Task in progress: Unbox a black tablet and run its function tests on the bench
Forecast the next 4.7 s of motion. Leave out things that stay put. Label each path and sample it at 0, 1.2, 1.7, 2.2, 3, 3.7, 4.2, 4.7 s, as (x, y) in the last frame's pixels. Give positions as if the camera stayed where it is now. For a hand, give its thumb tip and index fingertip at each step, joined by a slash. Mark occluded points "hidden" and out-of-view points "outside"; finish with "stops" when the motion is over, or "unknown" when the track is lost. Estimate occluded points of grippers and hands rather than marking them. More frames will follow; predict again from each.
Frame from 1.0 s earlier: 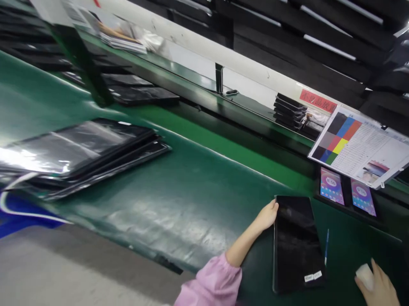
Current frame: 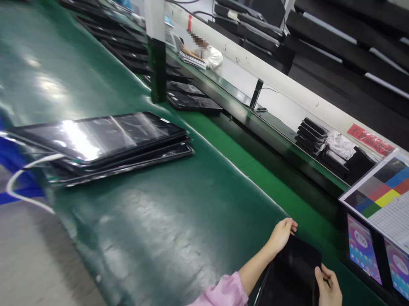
black tablet: (293, 279) outside outside outside outside stops
left hand: (297, 215)/(297, 226) (286, 228)/(281, 237) (286, 229)/(283, 236) (284, 244)/(285, 235) (291, 245)/(286, 236) (291, 239)/(287, 235) (292, 236)/(287, 235) (291, 235)/(287, 234)
right hand: (319, 264)/(320, 265) (317, 283)/(324, 263) outside/(280, 295) (313, 302)/outside (320, 303)/outside outside outside/(341, 297) outside

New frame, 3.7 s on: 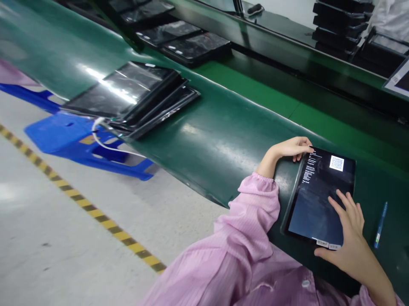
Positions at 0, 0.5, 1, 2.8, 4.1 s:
left hand: (315, 152)/(309, 149) (315, 150)/(310, 149) (314, 149)/(310, 149) (311, 148)/(311, 150) (311, 145)/(310, 148)
right hand: (317, 240)/(327, 200) (349, 215)/(368, 191) (341, 229)/(354, 201) (360, 260)/(355, 250) (388, 238)/(379, 229)

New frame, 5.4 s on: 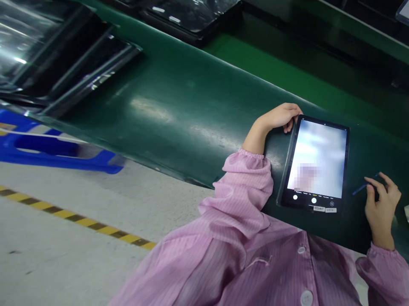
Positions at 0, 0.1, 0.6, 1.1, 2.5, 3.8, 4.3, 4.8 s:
black tablet: (315, 163) (315, 163) (315, 164) (314, 163) (318, 163) (319, 166) (321, 143) hidden
left hand: (296, 113)/(301, 117) (296, 114)/(301, 117) (296, 113)/(301, 117) (296, 114)/(301, 117) (302, 109)/(302, 114) (312, 113)/(306, 119) (301, 104)/(301, 99) (281, 107)/(267, 90)
right hand: (369, 186)/(365, 181) (364, 191)/(361, 186) (338, 220)/(332, 207) (332, 226)/(325, 214) (333, 225)/(321, 216) unknown

